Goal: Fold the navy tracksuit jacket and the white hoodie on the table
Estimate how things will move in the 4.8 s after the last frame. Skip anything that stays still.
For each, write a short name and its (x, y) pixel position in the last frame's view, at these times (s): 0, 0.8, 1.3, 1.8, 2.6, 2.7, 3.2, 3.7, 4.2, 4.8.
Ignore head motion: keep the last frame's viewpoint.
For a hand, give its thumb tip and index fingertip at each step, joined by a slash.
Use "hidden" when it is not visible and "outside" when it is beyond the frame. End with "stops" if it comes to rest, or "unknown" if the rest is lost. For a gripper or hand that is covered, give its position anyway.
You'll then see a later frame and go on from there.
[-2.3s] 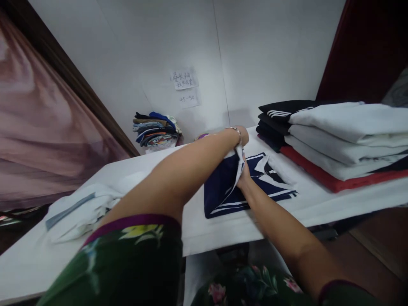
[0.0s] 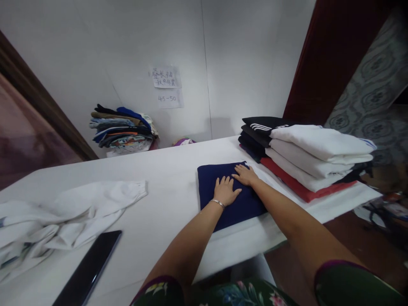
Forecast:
navy tracksuit jacket: (235, 194) (236, 195) (233, 196) (218, 201) (218, 200) (217, 200) (216, 212) (217, 209) (221, 207) (221, 207)
left hand: (240, 188)/(233, 179) (220, 186)/(212, 179) (209, 184)/(206, 185) (190, 191)/(188, 192) (192, 192)/(188, 192) (192, 191)/(188, 192) (190, 194)/(189, 196) (189, 194)/(188, 197) (189, 194)/(189, 197) (190, 192)/(191, 194)
right hand: (233, 174)/(233, 168) (242, 174)/(243, 168) (261, 186)/(267, 179) (247, 190)/(246, 182) (218, 179)/(219, 172) (216, 178)/(218, 172) unknown

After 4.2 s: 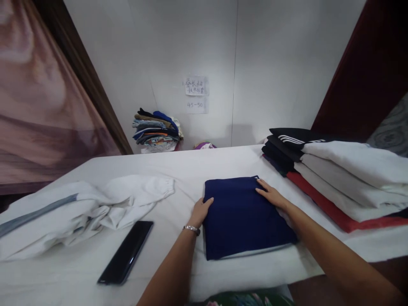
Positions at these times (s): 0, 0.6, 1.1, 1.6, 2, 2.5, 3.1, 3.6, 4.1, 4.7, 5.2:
navy tracksuit jacket: (243, 216) (244, 216) (233, 201) (225, 193) (224, 194) (223, 195) (225, 193) (225, 193) (224, 194) (224, 194) (224, 199)
left hand: (214, 198)/(212, 200) (215, 196)/(214, 197) (208, 183)/(205, 182) (201, 184)/(195, 186) (204, 197)/(195, 189) (204, 199)/(195, 196) (205, 208)/(194, 199) (199, 225)/(203, 210) (195, 228)/(195, 210) (194, 197)/(190, 194) (196, 171)/(197, 171)
right hand: (255, 190)/(255, 181) (277, 205)/(281, 195) (266, 186)/(269, 173) (253, 185)/(254, 178) (243, 200)/(241, 190) (259, 204)/(260, 193) (259, 205)/(260, 192) (262, 207)/(255, 194) (266, 208)/(255, 197) (256, 193)/(252, 186) (236, 165)/(237, 165)

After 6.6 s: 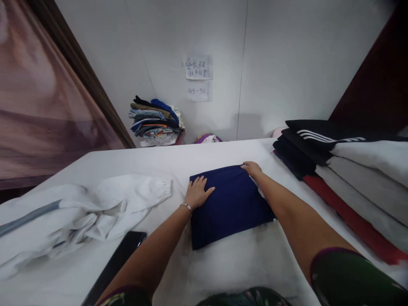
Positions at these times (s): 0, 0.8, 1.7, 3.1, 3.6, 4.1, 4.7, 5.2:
navy tracksuit jacket: (228, 204) (232, 205) (233, 199) (225, 214) (290, 139) (380, 106) (353, 125) (348, 126)
left hand: (214, 188)/(207, 180) (199, 193)/(190, 189) (205, 191)/(208, 190) (190, 210)/(189, 207) unknown
right hand: (241, 167)/(242, 164) (277, 203)/(277, 193) (270, 243)/(261, 248) (265, 190)/(261, 184) (336, 108)/(335, 103) (405, 107)/(402, 110) (368, 129)/(362, 132) (372, 127)/(381, 120)

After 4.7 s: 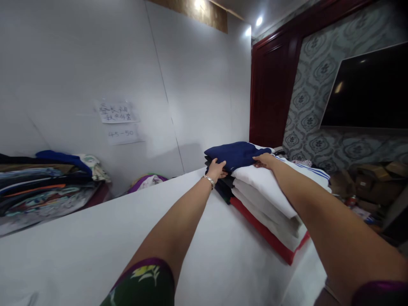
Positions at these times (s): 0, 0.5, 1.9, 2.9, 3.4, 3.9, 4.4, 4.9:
navy tracksuit jacket: (237, 156) (236, 156) (187, 216) stops
white hoodie with denim trim: outside outside outside hidden outside (49, 304) (117, 298) (128, 295)
left hand: (227, 161)/(218, 159) (180, 207)/(178, 208) unknown
right hand: (252, 154)/(252, 156) (251, 153)/(254, 147) outside unknown

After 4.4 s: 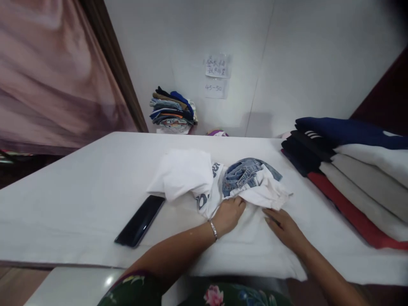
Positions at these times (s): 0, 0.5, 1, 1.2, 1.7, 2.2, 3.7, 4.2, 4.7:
white hoodie with denim trim: (217, 180) (220, 183) (222, 184) (222, 184) (217, 182) (219, 187) (215, 183) (229, 180) (233, 179)
left hand: (237, 209)/(243, 207) (252, 232)/(256, 232) (228, 185)/(221, 174) (232, 190)/(227, 177) (232, 199)/(243, 188) (259, 239)/(269, 218) unknown
right hand: (267, 220)/(261, 210) (288, 200)/(284, 192) (305, 217)/(305, 202) (291, 203)/(289, 190) (273, 188)/(273, 184) (280, 191)/(273, 190) (254, 187)/(253, 179) (272, 186)/(271, 182) (290, 182)/(283, 177)

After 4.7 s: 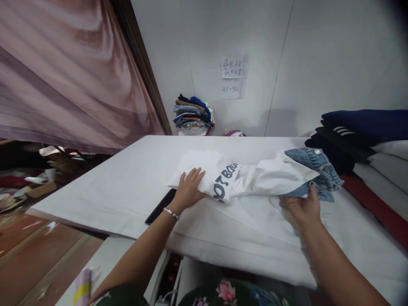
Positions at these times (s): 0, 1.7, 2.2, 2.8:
white hoodie with denim trim: (249, 178) (250, 183) (251, 183) (257, 178)
left hand: (205, 190)/(205, 172) (203, 150)/(202, 151) (206, 195)/(197, 181) (186, 195)/(192, 188)
right hand: (310, 183)/(302, 178) (317, 150)/(310, 148) (266, 224)/(262, 202) (346, 165)/(346, 161)

